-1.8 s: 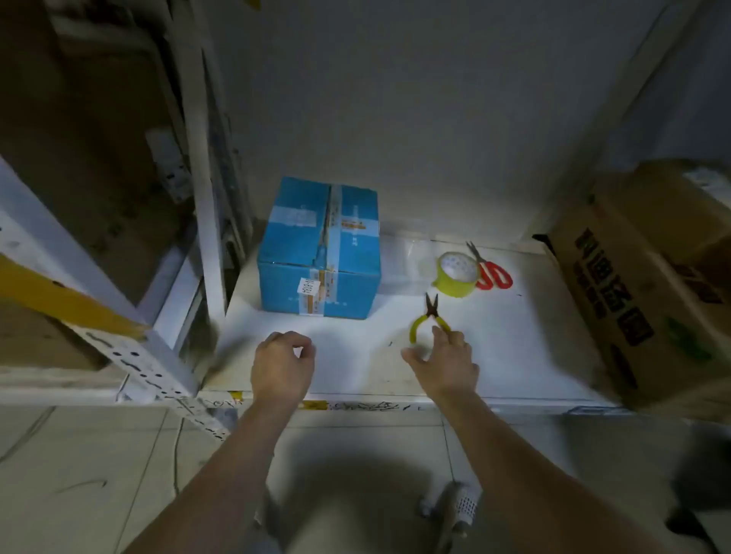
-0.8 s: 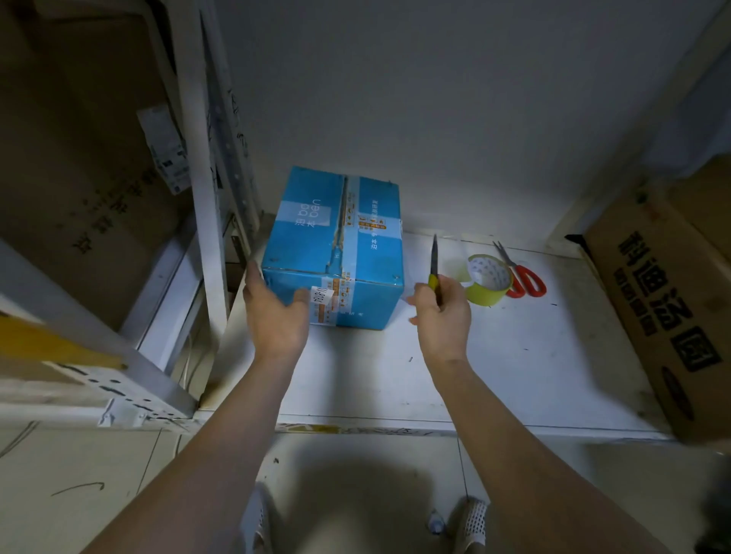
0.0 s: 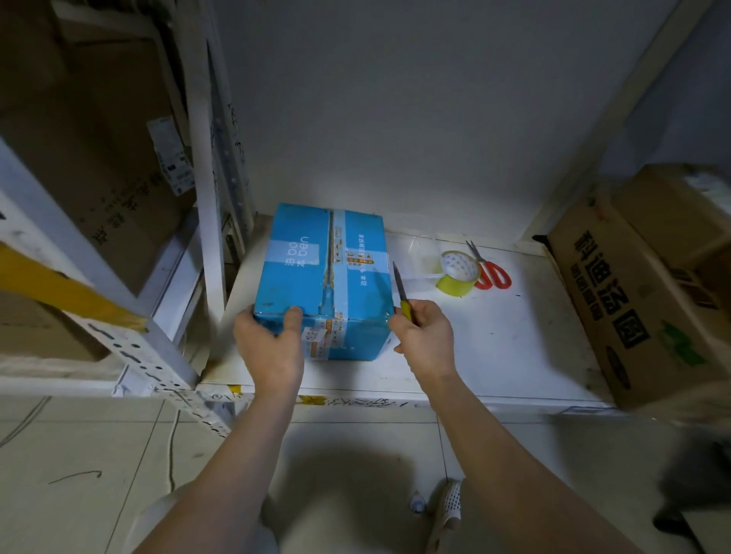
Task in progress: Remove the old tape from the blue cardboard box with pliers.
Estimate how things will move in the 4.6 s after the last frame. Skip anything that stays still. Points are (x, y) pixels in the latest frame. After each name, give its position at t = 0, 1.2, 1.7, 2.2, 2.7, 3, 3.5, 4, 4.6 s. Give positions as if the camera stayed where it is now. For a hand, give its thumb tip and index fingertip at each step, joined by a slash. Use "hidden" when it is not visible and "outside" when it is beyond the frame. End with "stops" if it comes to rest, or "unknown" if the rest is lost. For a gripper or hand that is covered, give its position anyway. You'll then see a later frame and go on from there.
yellow-handled pliers: (404, 300) (418, 345) (411, 344) (407, 344) (413, 348) (411, 347) (418, 340) (444, 283) (428, 267)
small metal nail: hidden (385, 320) (385, 320) (380, 319) (386, 321) (383, 320) (404, 290) (423, 264) hidden
left hand: (295, 304)/(267, 300) (351, 357)/(363, 319) (350, 352)/(363, 318) (350, 349)/(362, 318) (352, 350)/(366, 318) (357, 342)/(368, 318) (360, 335)/(369, 322) (375, 312)/(372, 320) (374, 301)/(374, 305)
right hand: (393, 312)/(398, 312) (409, 360)/(414, 320) (402, 358)/(407, 317) (402, 359)/(407, 317) (403, 362)/(408, 328) (404, 361)/(412, 318) (409, 353)/(417, 313) (435, 297)/(442, 276) (417, 276)/(422, 277)

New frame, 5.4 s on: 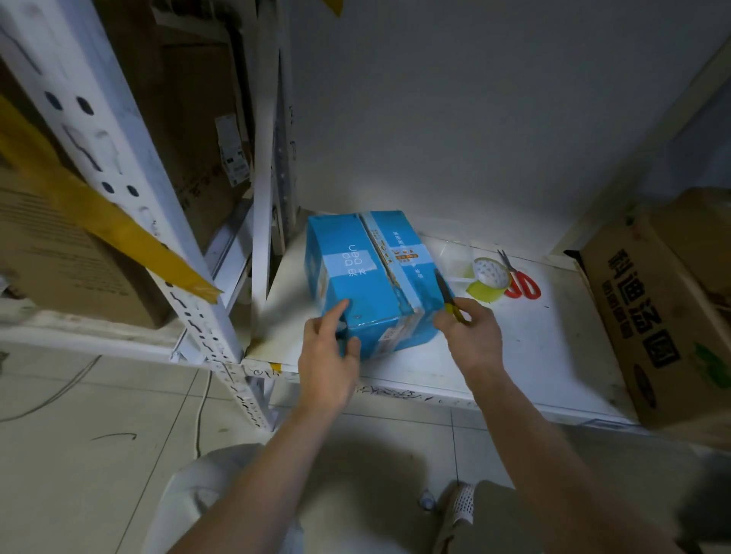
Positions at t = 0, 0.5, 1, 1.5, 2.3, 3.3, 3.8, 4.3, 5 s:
blue cardboard box: (372, 282) (378, 282) (377, 281) (376, 281) (379, 278) (357, 292) (349, 295) (341, 286) (368, 293)
yellow-handled pliers: (449, 300) (391, 344) (380, 351) (393, 301) (469, 262) (425, 300) (411, 317) (446, 260) (469, 301)
small metal nail: hidden (362, 324) (351, 328) (361, 274) (454, 252) hidden hidden hidden hidden
left hand: (354, 338)/(343, 295) (350, 339)/(345, 290) (348, 342)/(345, 294) (351, 336)/(349, 291) (378, 297)/(363, 283) (325, 328)/(301, 285) (325, 304)/(266, 277) (331, 320)/(288, 286) (328, 298)/(311, 275)
right hand: (435, 312)/(440, 302) (387, 368)/(388, 328) (377, 370)/(378, 329) (389, 328)/(395, 283) (456, 266)/(470, 269) (413, 309)/(412, 310) (395, 327)/(399, 325) (432, 267)/(436, 266) (457, 313)/(460, 312)

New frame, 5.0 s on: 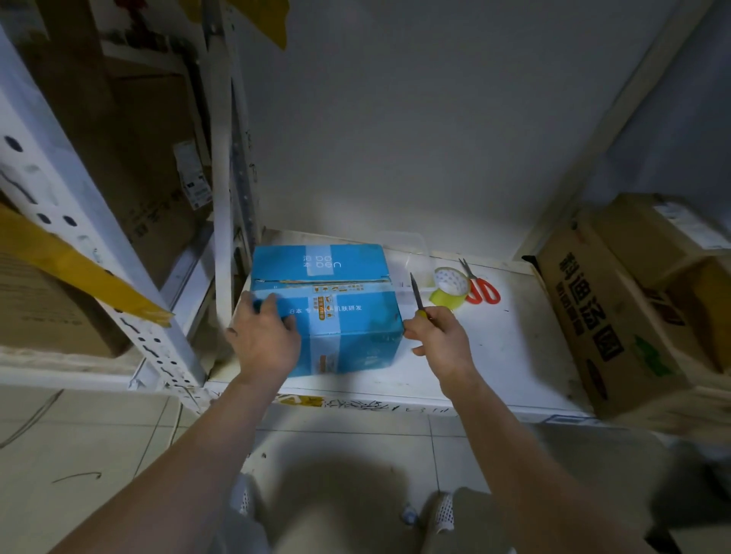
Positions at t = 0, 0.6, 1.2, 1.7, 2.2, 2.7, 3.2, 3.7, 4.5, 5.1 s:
blue cardboard box: (327, 306) (327, 310) (327, 309) (326, 309) (325, 309) (327, 308) (326, 308) (327, 307) (321, 304) (301, 295)
yellow-handled pliers: (420, 308) (430, 354) (425, 351) (423, 356) (422, 352) (416, 346) (418, 342) (442, 273) (381, 243) (386, 279)
small metal nail: hidden (404, 334) (399, 330) (399, 329) (399, 329) (396, 325) (396, 321) (424, 262) hidden hidden
left hand: (286, 314)/(270, 292) (368, 357)/(386, 314) (367, 354)/(389, 314) (364, 352)/(389, 316) (366, 350)/(389, 318) (365, 349)/(390, 312) (370, 344)/(393, 315) (376, 332)/(395, 316) (403, 349)/(384, 326) (321, 354)/(325, 314)
right hand: (410, 320)/(412, 320) (424, 370)/(427, 341) (420, 363)/(426, 338) (415, 367)/(425, 347) (416, 367)/(425, 342) (407, 357)/(418, 330) (414, 353)/(423, 325) (433, 281)/(441, 267) (370, 255)/(374, 249) (377, 289)/(384, 283)

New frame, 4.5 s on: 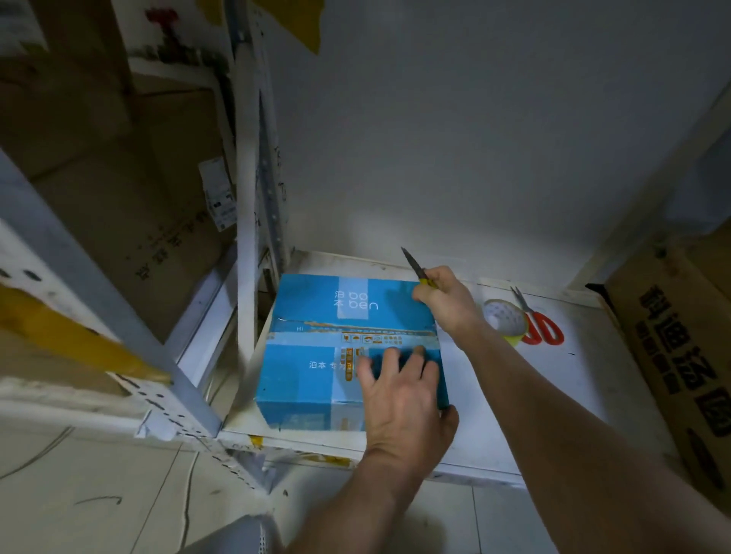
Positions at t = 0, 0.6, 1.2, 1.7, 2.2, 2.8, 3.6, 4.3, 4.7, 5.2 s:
blue cardboard box: (351, 348) (326, 342) (350, 358) (349, 356) (349, 355) (353, 356) (354, 340) (354, 350) (355, 352) (332, 349)
yellow-handled pliers: (423, 276) (429, 324) (440, 384) (459, 420) (450, 415) (470, 335) (465, 309) (447, 343) (424, 375) (425, 393)
small metal nail: hidden hidden hidden (421, 388) (417, 387) (438, 308) (450, 288) hidden hidden hidden
left hand: (450, 414)/(426, 381) (348, 421)/(355, 368) (307, 417)/(311, 355) (383, 426)/(406, 365) (379, 431)/(408, 367) (382, 435)/(412, 372) (402, 387)/(402, 398) (316, 405)/(285, 357) (286, 419)/(292, 379) (293, 378)/(305, 348)
right hand: (410, 290)/(414, 282) (419, 336)/(427, 327) (428, 398)/(433, 392) (448, 439)/(457, 404) (443, 430)/(453, 390) (460, 358)/(471, 323) (451, 312)/(468, 317) (432, 356)/(437, 357) (411, 389)/(421, 382) (411, 407)/(411, 407)

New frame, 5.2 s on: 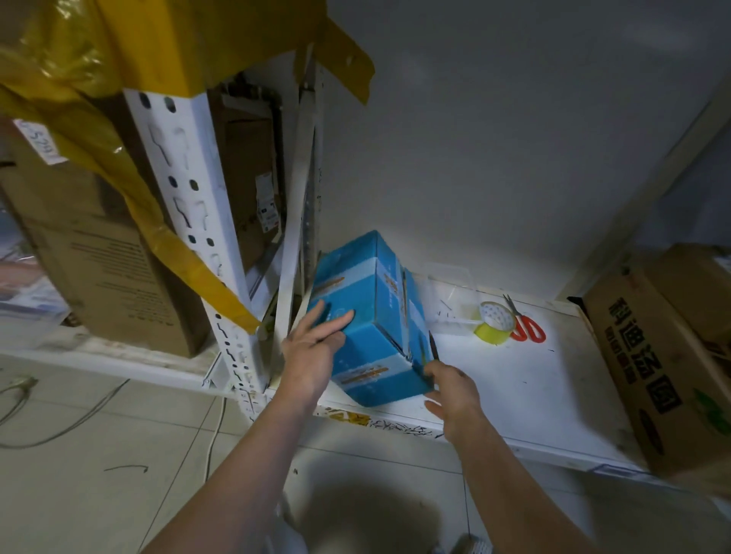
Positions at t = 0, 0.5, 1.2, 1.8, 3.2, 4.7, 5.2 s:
blue cardboard box: (370, 319) (365, 323) (353, 320) (370, 329) (376, 329) stops
yellow-handled pliers: (435, 360) (417, 369) (436, 350) (436, 390) (458, 382) (470, 354) (483, 319)
small metal nail: hidden hidden hidden hidden (429, 367) (443, 334) (462, 302)
left hand: (346, 333)/(358, 310) (355, 334)/(326, 314) (364, 335)/(362, 302) (410, 371)/(413, 356) (396, 392)/(421, 349) (408, 373)/(421, 352) (411, 380)/(413, 370)
right hand: (424, 368)/(424, 371) (408, 367)/(397, 364) (422, 354)/(422, 356) (427, 383)/(423, 388) (450, 389)/(454, 360) (464, 363)/(471, 335) (476, 327)/(482, 311)

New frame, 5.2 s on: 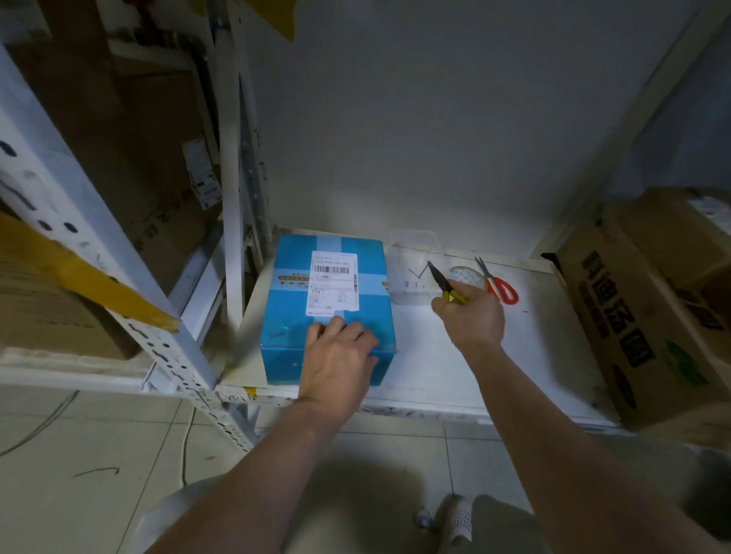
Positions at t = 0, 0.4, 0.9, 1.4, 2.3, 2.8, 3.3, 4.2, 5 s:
yellow-handled pliers: (447, 288) (432, 284) (403, 312) (402, 310) (428, 350) (417, 381) (413, 380) (411, 378) (451, 291)
small metal nail: hidden hidden hidden hidden hidden (381, 362) (379, 361) (382, 356) (427, 274)
left hand: (370, 362)/(372, 350) (376, 342)/(374, 346) (295, 347)/(262, 317) (329, 383)/(297, 335) (367, 390)/(362, 366) (347, 371)/(365, 333) (351, 378)/(367, 340) (351, 373)/(368, 332) (349, 354)/(370, 334)
right hand: (438, 297)/(445, 279) (422, 287)/(428, 286) (393, 320)/(399, 321) (392, 317)/(401, 315) (419, 361)/(421, 347) (412, 400)/(410, 378) (408, 395)/(409, 380) (405, 389)/(408, 379) (444, 298)/(461, 306)

